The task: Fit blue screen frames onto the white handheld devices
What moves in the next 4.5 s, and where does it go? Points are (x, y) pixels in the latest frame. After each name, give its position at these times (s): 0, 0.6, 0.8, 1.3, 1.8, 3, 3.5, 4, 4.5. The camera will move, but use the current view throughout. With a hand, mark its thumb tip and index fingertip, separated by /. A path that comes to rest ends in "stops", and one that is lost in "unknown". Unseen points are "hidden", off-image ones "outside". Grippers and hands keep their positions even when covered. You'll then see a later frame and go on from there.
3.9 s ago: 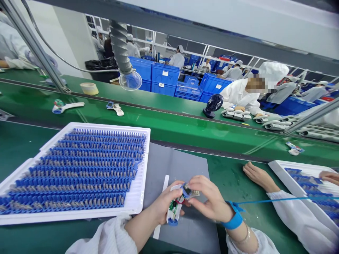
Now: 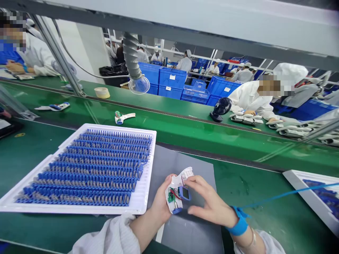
white handheld device with blue screen frame: (177, 192) (178, 213) (176, 210) (176, 200) (176, 190) (186, 181) (186, 184) (187, 183) (183, 184)
left hand: (173, 176)/(174, 176) (185, 198)/(193, 193) (183, 198)/(191, 191) (180, 187)/(184, 188) (181, 186)/(185, 184) (191, 204)/(185, 182) (189, 205)/(186, 185) (191, 208)/(186, 182) (192, 207)/(182, 184)
right hand: (189, 202)/(184, 182) (192, 205)/(183, 192) (191, 205)/(184, 193) (188, 197)/(183, 192) (189, 194)/(183, 190) (189, 190)/(190, 191) (194, 197)/(194, 201) (191, 188)/(184, 184) (184, 193)/(184, 192)

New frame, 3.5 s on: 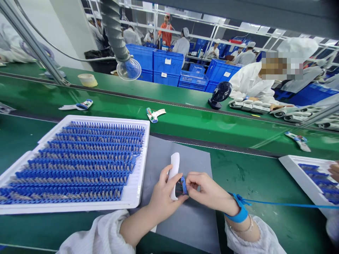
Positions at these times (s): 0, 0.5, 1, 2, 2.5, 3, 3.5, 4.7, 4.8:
white handheld device with blue screen frame: (177, 179) (176, 182) (171, 182) (306, 183) (306, 183) hidden hidden hidden hidden
white handheld device with blue screen frame: (155, 115) (155, 115) (155, 115) (155, 115) (182, 131) (178, 172) (182, 192) (163, 209) (163, 210)
left hand: (185, 196)/(182, 176) (186, 200)/(181, 173) (187, 198)/(177, 175) (189, 209)/(193, 193) (172, 176)/(171, 167) (172, 183)/(172, 166) (181, 202)/(182, 178) (185, 203)/(189, 188) (186, 202)/(189, 189)
right hand: (190, 188)/(190, 192) (186, 179)/(180, 175) (179, 185)/(179, 183) unknown

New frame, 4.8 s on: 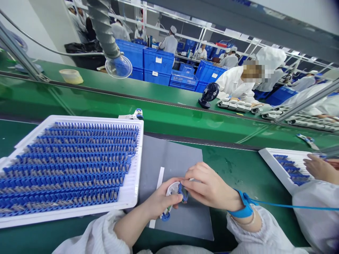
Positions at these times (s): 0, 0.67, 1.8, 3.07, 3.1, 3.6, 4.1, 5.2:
white handheld device with blue screen frame: (172, 198) (167, 199) (174, 187) (217, 168) (222, 166) (256, 163) hidden hidden
white handheld device with blue screen frame: (133, 115) (133, 115) (133, 115) (133, 115) (133, 115) (152, 135) (177, 161) (172, 206)
left hand: (184, 195)/(185, 183) (178, 187)/(184, 181) (185, 204)/(179, 176) (192, 214)/(181, 172) (192, 214)/(183, 174) (186, 202)/(185, 181) (161, 175)/(162, 159) (176, 190)/(184, 182)
right hand: (188, 187)/(181, 185) (189, 188)/(189, 193) (181, 191)/(180, 187) (215, 165)/(217, 166) (217, 161)/(219, 163) unknown

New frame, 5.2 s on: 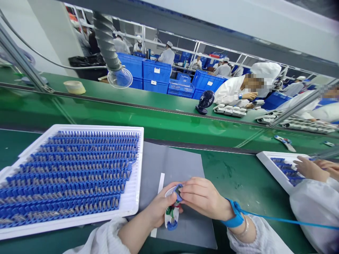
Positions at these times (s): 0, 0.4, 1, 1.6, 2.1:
right hand: (183, 202)/(180, 198) (183, 209)/(179, 196) (182, 201)/(178, 198) (182, 201)/(179, 198) (185, 202)/(182, 197)

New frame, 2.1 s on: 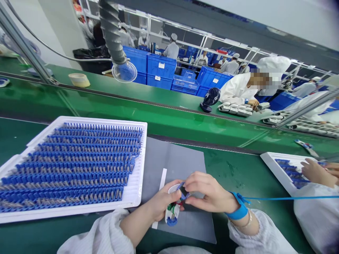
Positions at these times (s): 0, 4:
white handheld device with blue screen frame: (174, 205) (174, 176)
left hand: (181, 190)/(186, 186) (188, 195)/(179, 171)
right hand: (188, 198)/(185, 192) (179, 183)/(178, 185)

